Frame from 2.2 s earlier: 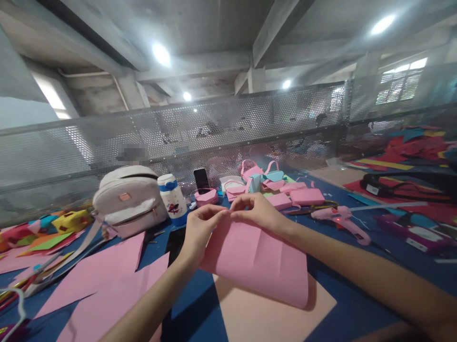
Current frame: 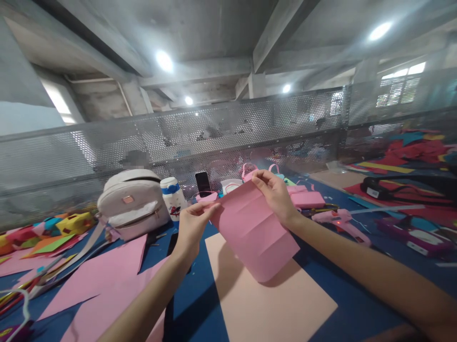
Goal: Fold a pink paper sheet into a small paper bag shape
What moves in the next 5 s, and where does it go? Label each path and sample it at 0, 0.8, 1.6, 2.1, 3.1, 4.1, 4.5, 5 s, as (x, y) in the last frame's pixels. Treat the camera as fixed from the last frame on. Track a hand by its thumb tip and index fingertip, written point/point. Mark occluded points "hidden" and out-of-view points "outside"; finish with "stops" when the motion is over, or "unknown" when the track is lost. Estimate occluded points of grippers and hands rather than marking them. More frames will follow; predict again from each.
creased pink paper sheet: (255, 231) (252, 221) (247, 225) (232, 215) (238, 222) (240, 220) (236, 228) (231, 231)
left hand: (222, 205)/(220, 205) (214, 202)/(211, 201) (208, 196)/(208, 197) (201, 196)/(201, 194) (209, 197)/(207, 195) (216, 204)/(214, 199) (209, 196)/(208, 195) (207, 196)/(207, 193)
right hand: (252, 177)/(253, 181) (257, 174)/(256, 177) (253, 176)/(256, 180) (249, 183)/(251, 176) (248, 184)/(250, 179) (247, 185)/(249, 182) (248, 183)/(249, 183) (245, 188)/(244, 187)

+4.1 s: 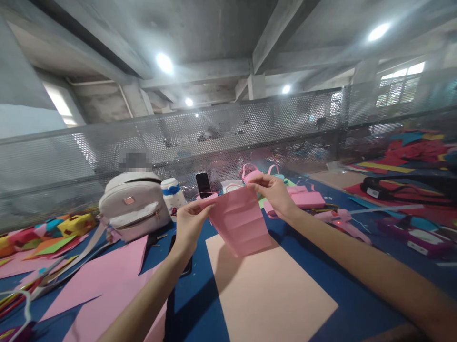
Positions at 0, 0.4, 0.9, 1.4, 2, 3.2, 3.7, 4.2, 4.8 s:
creased pink paper sheet: (241, 220) (236, 229) (231, 232) (230, 244) (224, 253) (242, 219) (253, 194) (241, 196) (246, 227)
left hand: (217, 205)/(215, 200) (209, 197)/(209, 196) (207, 197)/(207, 194) (216, 206)/(222, 202) (214, 202)/(222, 197) (221, 205)/(223, 216) (224, 207)/(225, 210) (218, 209)/(219, 214) (223, 215)/(224, 218)
right hand: (247, 185)/(249, 182) (248, 184)/(249, 183) (245, 188)/(244, 188) (209, 208)/(210, 205) (212, 193)/(213, 196) (237, 167)/(238, 169) (259, 153)/(260, 155) (257, 157)/(259, 161) (228, 207)/(233, 203)

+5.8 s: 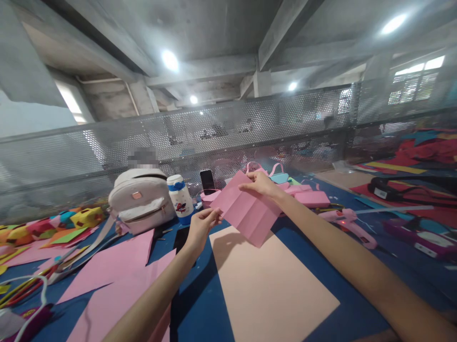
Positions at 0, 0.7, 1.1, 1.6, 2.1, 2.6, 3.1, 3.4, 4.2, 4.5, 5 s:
creased pink paper sheet: (247, 209) (240, 208) (240, 208) (241, 206) (241, 207) (239, 209) (240, 210) (242, 211) (262, 279) (259, 269) (248, 254)
left hand: (223, 209)/(222, 214) (215, 206)/(214, 212) (220, 210)/(218, 213) (221, 210)/(219, 215) (222, 210)/(221, 215) (219, 208)/(219, 210) (216, 206)/(216, 213) (213, 202)/(211, 209) (234, 242)/(225, 248) (229, 243)/(232, 235) (227, 242)/(233, 235)
right hand: (237, 188)/(241, 186) (238, 193)/(240, 191) (238, 191)/(239, 190) (237, 190)/(238, 188) (235, 195)/(236, 188) (236, 195)/(236, 189) (235, 194)/(235, 189) (240, 182)/(248, 185) (259, 282)/(242, 253) (260, 280)/(242, 256) (259, 279)/(241, 257)

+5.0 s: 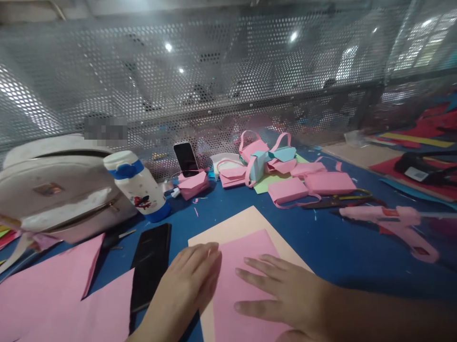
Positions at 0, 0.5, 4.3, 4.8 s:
creased pink paper sheet: (248, 294) (243, 281) outside outside
left hand: (213, 267)/(222, 252) (200, 281)/(221, 257) unknown
right hand: outside/(237, 308) (259, 322)/(231, 306) outside/(239, 316) outside/(239, 316)

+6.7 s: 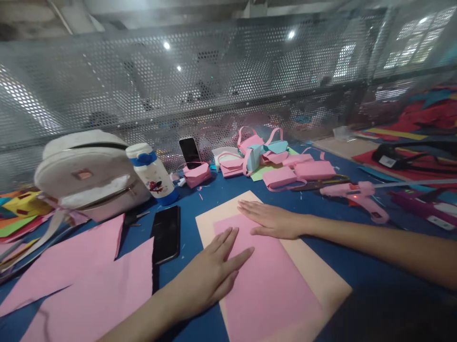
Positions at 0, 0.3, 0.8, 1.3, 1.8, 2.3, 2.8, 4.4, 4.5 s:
creased pink paper sheet: (263, 274) (262, 276) (265, 280) (264, 281) (264, 276) (265, 280) (264, 276) (242, 241) (244, 238)
left hand: (231, 270)/(254, 251) (234, 275)/(256, 255) (236, 278)/(257, 258) (234, 279)/(259, 258) (235, 279)/(257, 257) (235, 279)/(259, 259) (225, 231)/(218, 223) unknown
right hand: (248, 234)/(237, 208) (273, 268)/(249, 232) outside/(311, 313) (325, 325)/(285, 279) (264, 224)/(254, 212) (247, 244)/(231, 226) (239, 231)/(229, 211) (258, 191)/(255, 187) (259, 191)/(258, 185)

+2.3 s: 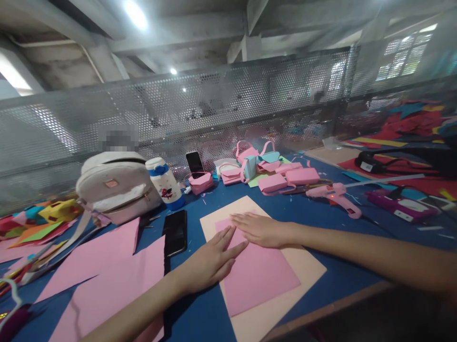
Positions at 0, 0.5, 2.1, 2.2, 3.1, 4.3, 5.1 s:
creased pink paper sheet: (256, 262) (256, 262) (237, 232) (239, 229) (232, 226) (224, 198) (222, 198)
left hand: (231, 261)/(250, 245) (225, 227)/(219, 221) unknown
right hand: (242, 235)/(230, 222) (236, 226)/(228, 211) (248, 192)/(248, 189) (249, 192)/(250, 188) (259, 183)/(257, 193) (251, 190)/(251, 189) (252, 189)/(255, 189)

